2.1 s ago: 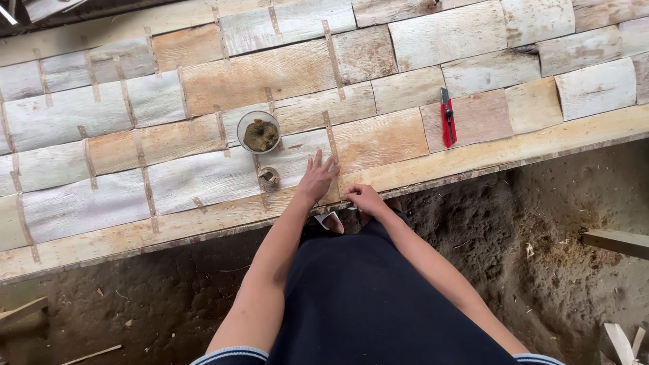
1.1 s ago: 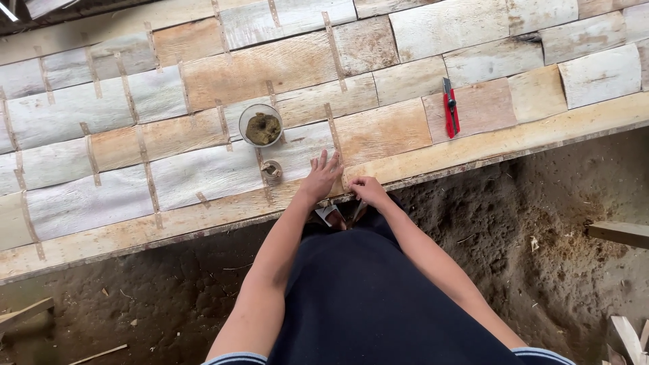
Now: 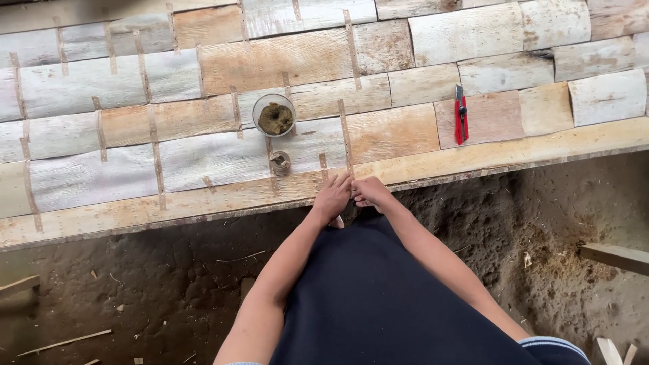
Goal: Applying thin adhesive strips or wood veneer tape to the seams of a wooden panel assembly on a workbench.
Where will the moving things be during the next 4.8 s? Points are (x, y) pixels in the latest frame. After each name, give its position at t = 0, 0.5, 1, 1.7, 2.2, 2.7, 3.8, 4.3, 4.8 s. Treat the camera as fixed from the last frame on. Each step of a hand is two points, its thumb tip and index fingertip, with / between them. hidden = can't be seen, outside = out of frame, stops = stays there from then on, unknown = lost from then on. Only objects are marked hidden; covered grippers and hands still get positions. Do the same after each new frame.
small roll of brown tape: (280, 162) (280, 162) (280, 162) (280, 162) (280, 162) (280, 162) (280, 162) (281, 161) (255, 148)
left hand: (348, 193)/(352, 185) (345, 197)/(357, 189) (344, 197)/(356, 193) (344, 201)/(358, 194) (344, 203)/(357, 193) (348, 198)/(360, 190) (351, 198)/(353, 193) (296, 167)/(278, 147) (270, 147)/(262, 142)
right hand: (350, 183)/(354, 189) (361, 183)/(347, 164) (356, 176)/(348, 157) (350, 160)/(344, 144) (349, 154)/(340, 145) (347, 150)/(336, 134) (352, 182)/(345, 153) (351, 173)/(348, 149) (347, 175)/(350, 149)

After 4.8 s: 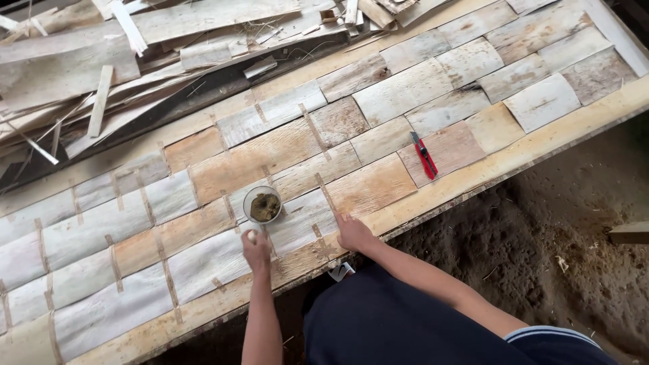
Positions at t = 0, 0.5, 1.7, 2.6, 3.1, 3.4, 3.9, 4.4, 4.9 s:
clear plastic cup with brown sponge: (263, 205) (261, 207) (348, 197) (370, 187) stops
small roll of brown tape: (253, 237) (244, 230) (332, 220) (359, 213) (374, 186) (368, 187) (360, 185) (359, 185) (355, 194)
red utility knife: (424, 156) (424, 156) (424, 151) (446, 128) (450, 137) stops
left hand: (265, 234)/(257, 230) (256, 219)/(235, 226) (349, 208)/(337, 208) (357, 200)/(355, 199) (384, 177)/(370, 170) (362, 187)/(361, 177) (375, 195)/(352, 172) (373, 188)/(356, 170) (373, 198)/(357, 180)
right hand: (339, 238)/(335, 214) (348, 231)/(343, 215) (432, 162)/(437, 156) (450, 140)/(450, 137) (401, 191)/(378, 168) (383, 193)/(368, 173) (370, 188)/(365, 169) (371, 187)/(369, 169) (375, 166)/(374, 167)

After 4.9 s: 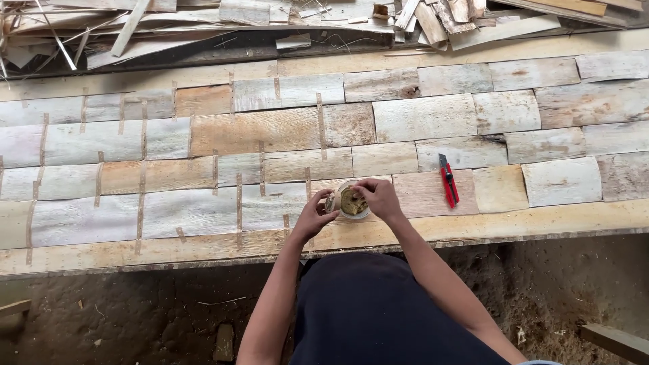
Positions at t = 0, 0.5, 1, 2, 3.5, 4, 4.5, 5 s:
left hand: (342, 215)/(334, 192) (340, 214)/(336, 192) (336, 207)/(338, 187) (339, 213)/(339, 196) (334, 212)/(338, 199) (333, 206)/(333, 198) (329, 203)/(331, 201) (326, 204)/(332, 202)
right hand: (354, 187)/(353, 187) (349, 184)/(350, 194) (332, 198)/(334, 198) (342, 183)/(345, 182) (334, 188)/(337, 186) (331, 200)/(336, 198) (328, 207)/(334, 205) (328, 205)/(326, 198)

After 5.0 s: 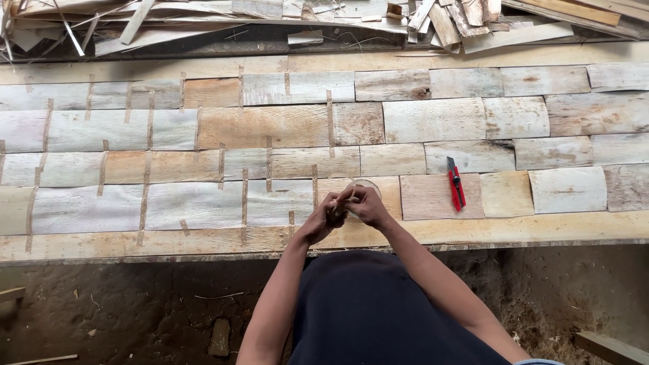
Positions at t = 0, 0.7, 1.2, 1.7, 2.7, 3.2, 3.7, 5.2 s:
small roll of brown tape: (334, 210) (300, 212) stops
strip of brown tape: (347, 193) (370, 197) (332, 211) (334, 198) (363, 201) stops
left hand: (336, 203)/(342, 201) (308, 213)/(297, 195) (327, 198)/(332, 199) (316, 189)/(318, 183) (357, 228)/(361, 199) (355, 230)/(359, 198) (355, 225)/(361, 197) (358, 224)/(360, 194)
right hand: (338, 204)/(336, 197) (361, 207)/(367, 204) (338, 223)/(337, 217) (357, 208)/(359, 205) (368, 205)/(364, 208) (361, 204)/(362, 207) (367, 202)/(365, 207) (369, 201)/(369, 202)

